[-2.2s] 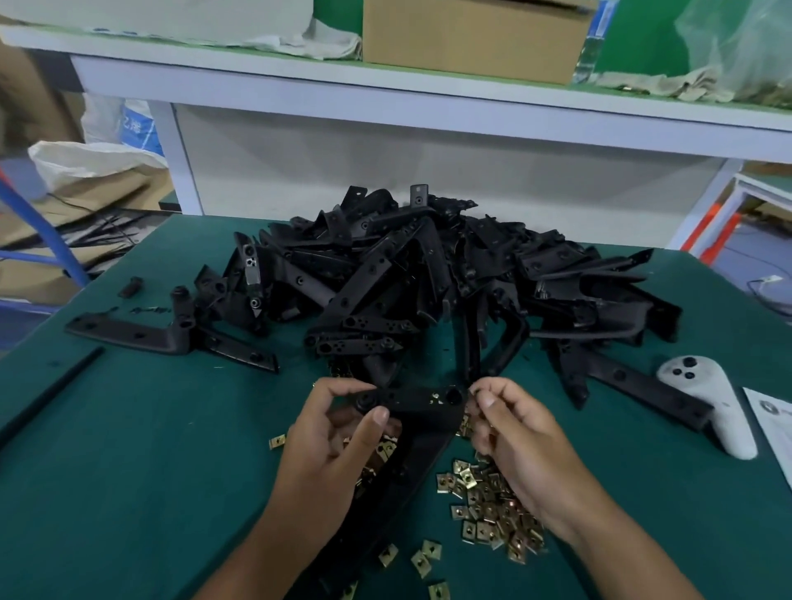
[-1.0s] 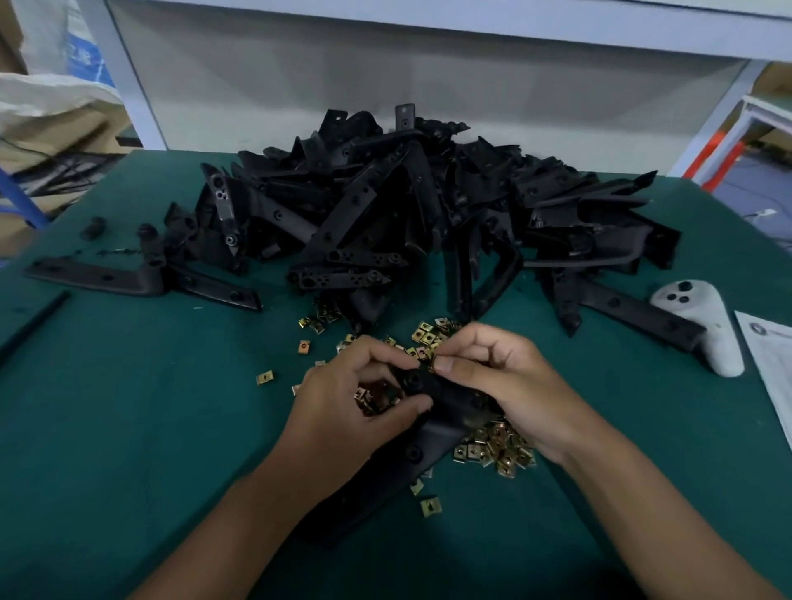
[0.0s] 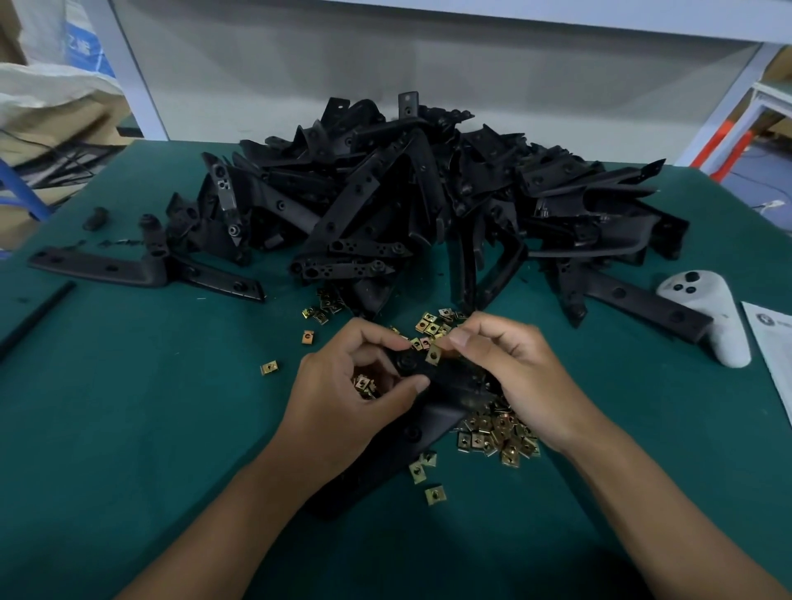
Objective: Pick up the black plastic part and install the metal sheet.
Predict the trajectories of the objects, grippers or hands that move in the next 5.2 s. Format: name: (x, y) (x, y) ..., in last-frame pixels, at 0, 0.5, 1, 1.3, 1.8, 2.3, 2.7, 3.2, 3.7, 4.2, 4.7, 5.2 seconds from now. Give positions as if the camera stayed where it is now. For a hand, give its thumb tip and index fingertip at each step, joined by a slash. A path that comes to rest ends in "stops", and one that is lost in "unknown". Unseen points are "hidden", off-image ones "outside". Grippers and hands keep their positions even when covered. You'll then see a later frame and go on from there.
black plastic bracket: (402, 443) (397, 412) (400, 417) (388, 416) (381, 447) (378, 449) (380, 445) (379, 449) (382, 439) (380, 435) (379, 441) (407, 427)
brass metal clip: (433, 355) (404, 331) (393, 330) (386, 335) (405, 360) (405, 360) (403, 356) (404, 358) (397, 351) (392, 348) (397, 352) (400, 341)
brass metal clip: hidden hidden hidden (459, 325) (462, 326) (443, 339) (446, 339) (445, 343) (444, 343) (444, 341) (445, 360) (454, 335)
left hand: (428, 379)/(406, 351) (401, 350)/(382, 319) (394, 341)/(395, 324) (406, 358)/(384, 335) (434, 391)/(415, 340) (433, 382)/(422, 344) (430, 379)/(419, 343) (432, 382)/(421, 343) (428, 376)/(415, 342) (425, 372)/(414, 339) (425, 378)/(419, 342) (410, 365)/(409, 331)
right hand: (449, 328)/(437, 349) (481, 333)/(447, 305) (463, 325)/(445, 326) (462, 330)/(452, 315) (457, 329)/(461, 326) (447, 338)/(441, 336) (452, 337)/(453, 339) (451, 339)/(451, 339) (465, 319)/(442, 335) (470, 313)/(450, 326) (460, 330)/(444, 345) (448, 354)/(454, 320)

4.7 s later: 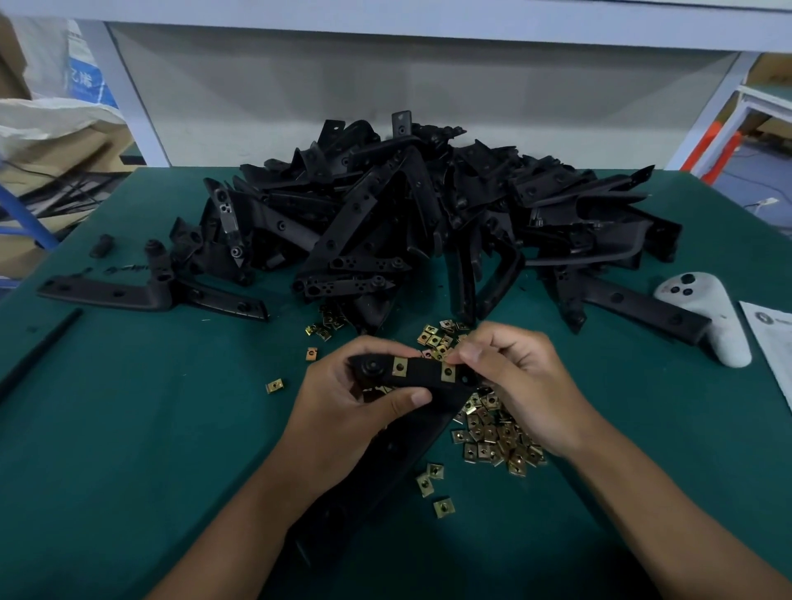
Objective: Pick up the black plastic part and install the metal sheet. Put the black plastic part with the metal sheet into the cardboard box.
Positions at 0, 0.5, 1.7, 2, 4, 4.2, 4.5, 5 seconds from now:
black plastic bracket: (386, 455) (413, 440) hidden hidden hidden hidden hidden hidden
black plastic bracket: (348, 218) (348, 218) (348, 218) (348, 218) hidden (394, 436) (414, 436) (451, 478)
brass metal clip: (448, 372) (455, 347) hidden hidden hidden hidden hidden hidden
brass metal clip: hidden hidden hidden hidden (519, 326) (517, 330) (513, 333) (513, 349)
left hand: (429, 390)/(422, 355) (413, 379)/(411, 345) outside (359, 310)/(367, 321) unknown
right hand: (461, 342)/(446, 357) (450, 367)/(454, 333) unknown

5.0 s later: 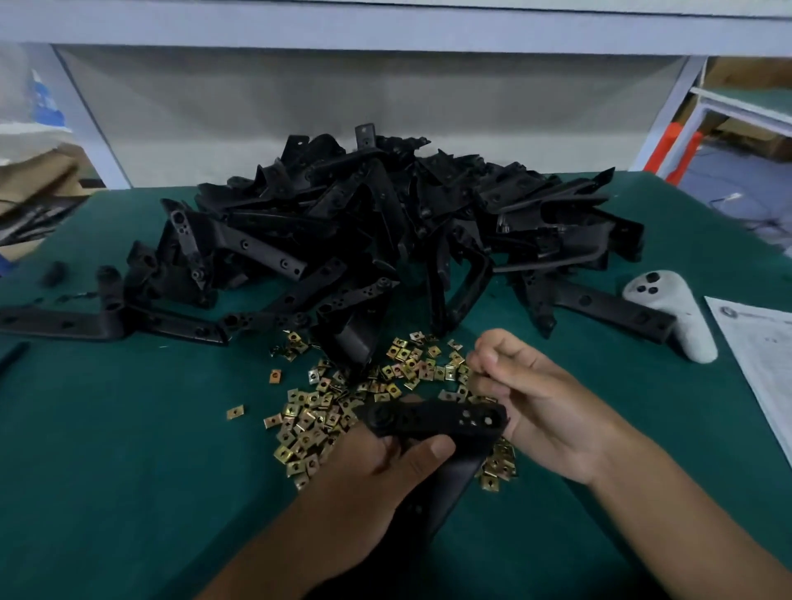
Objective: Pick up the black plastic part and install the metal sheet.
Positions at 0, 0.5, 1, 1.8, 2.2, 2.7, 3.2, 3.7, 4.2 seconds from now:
black plastic bracket: (421, 501) (430, 536) (429, 538) (429, 531) (426, 511) (424, 500) (423, 500) (421, 495) (413, 477)
brass metal clip: (474, 362) (460, 400) (451, 421) (442, 416) (435, 407) (426, 404) (417, 397) (411, 394) (396, 381)
brass metal clip: hidden hidden hidden hidden (481, 375) (483, 359) (488, 359) (466, 362) (461, 357)
left hand: (453, 434)/(474, 408) (463, 461)/(426, 489) (464, 454)/(450, 492) (462, 450)/(455, 377) (453, 440)/(448, 385) (446, 429)/(443, 388) (437, 424)/(432, 380) (430, 412)/(422, 396) (407, 394)/(404, 398)
right hand: (480, 357)/(480, 356) (456, 395)/(471, 396) (451, 408)/(461, 417) (455, 368)/(437, 398) (479, 382)/(461, 342) (484, 358)/(466, 336) (482, 347)/(469, 359) (472, 373)/(452, 351) (467, 362)/(446, 351)

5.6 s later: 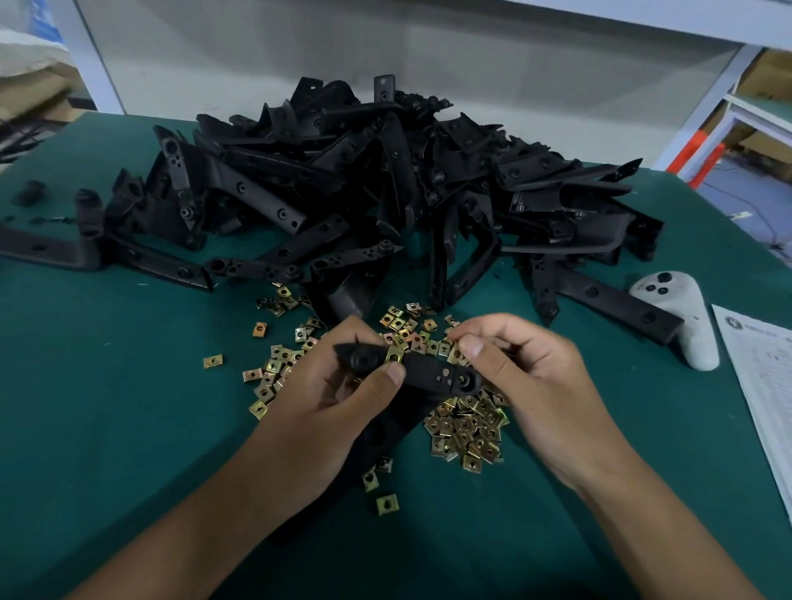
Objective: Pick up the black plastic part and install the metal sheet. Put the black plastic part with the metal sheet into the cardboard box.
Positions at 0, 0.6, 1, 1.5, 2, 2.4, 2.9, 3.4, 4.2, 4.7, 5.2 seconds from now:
black plastic bracket: (384, 433) (388, 434) (387, 431) (385, 429) (383, 428) (387, 426) (384, 432) (380, 430) (471, 459) outside hidden
brass metal clip: (395, 355) (399, 359) (397, 355) (387, 346) (385, 346) (390, 336) (388, 339) (389, 335) (479, 330) outside hidden
brass metal clip: (457, 354) (456, 357) (449, 357) (441, 348) (439, 361) (448, 340) (445, 342) (446, 346) (567, 337) hidden hidden
left hand: (400, 368)/(380, 384) (405, 373)/(385, 390) (401, 367)/(380, 386) (393, 358)/(375, 378) (394, 358)/(391, 362) (410, 370)/(394, 326) (403, 362)/(398, 330) (385, 339)/(393, 354) (497, 369)/(479, 320) outside outside
right hand: (466, 341)/(445, 336) (464, 343)/(442, 341) (459, 349)/(435, 345) (431, 397)/(435, 337) (430, 389)/(432, 350) (440, 370)/(444, 332) (437, 377)/(441, 336) (438, 379)/(448, 335) (544, 370)/(545, 320) unknown

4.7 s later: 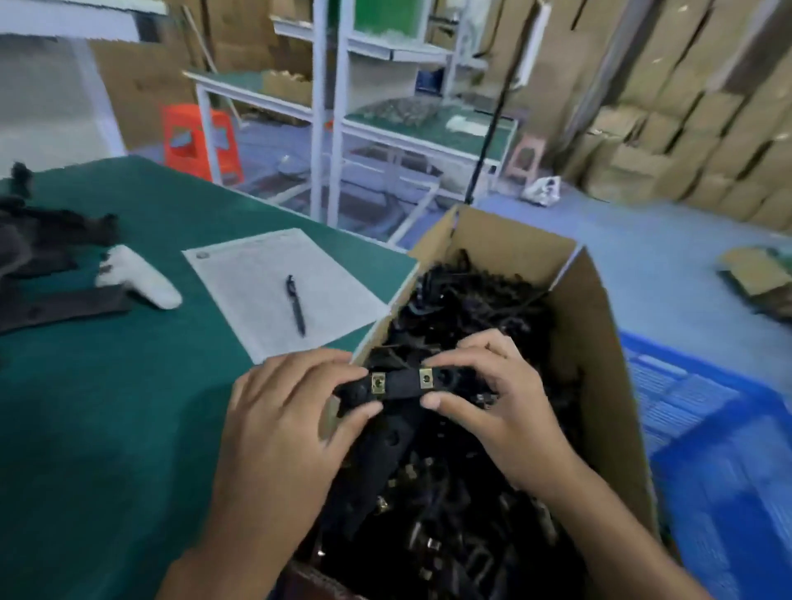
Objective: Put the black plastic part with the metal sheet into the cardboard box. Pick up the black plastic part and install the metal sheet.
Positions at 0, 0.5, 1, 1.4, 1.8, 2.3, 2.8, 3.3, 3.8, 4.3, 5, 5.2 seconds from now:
left hand: (375, 402)/(364, 376) (359, 425)/(342, 372) outside unknown

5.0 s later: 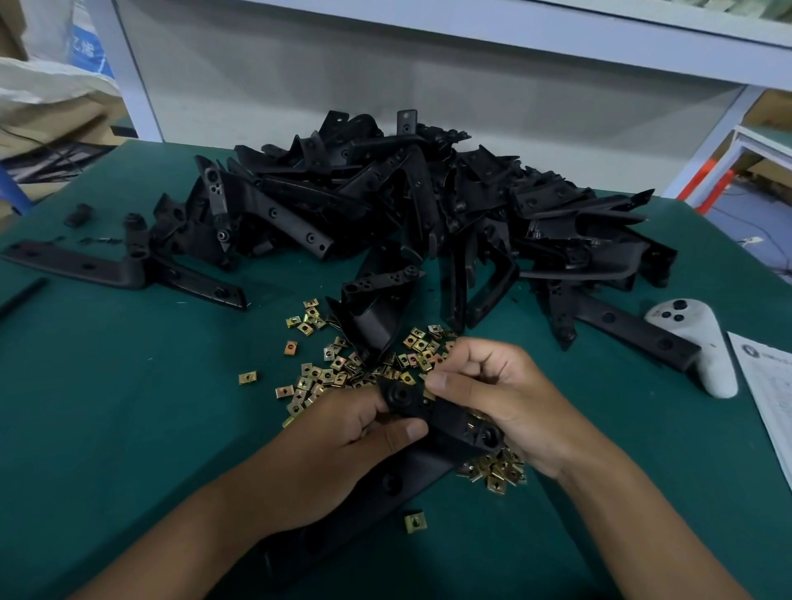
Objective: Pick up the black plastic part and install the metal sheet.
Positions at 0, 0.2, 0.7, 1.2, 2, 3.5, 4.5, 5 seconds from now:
black plastic bracket: (384, 489) (383, 486) (376, 473) (360, 441) (363, 472) (359, 469) (481, 503) hidden
brass metal clip: (428, 391) (426, 391) (414, 389) (361, 344) (381, 377) (379, 376) (479, 380) hidden
brass metal clip: hidden hidden hidden (453, 355) (443, 346) (426, 380) (551, 392) hidden
left hand: (425, 422)/(443, 421) (423, 419)/(447, 415) (421, 404)/(412, 409) (398, 373)/(401, 353) (424, 407)/(413, 391) (414, 403)/(400, 381) (483, 409)/(470, 368) outside
right hand: (423, 378)/(433, 384) (426, 374)/(436, 385) (428, 360)/(417, 385) (454, 366)/(443, 310) (447, 343)/(437, 318) (442, 344)/(412, 354) (557, 442)/(554, 370) unknown

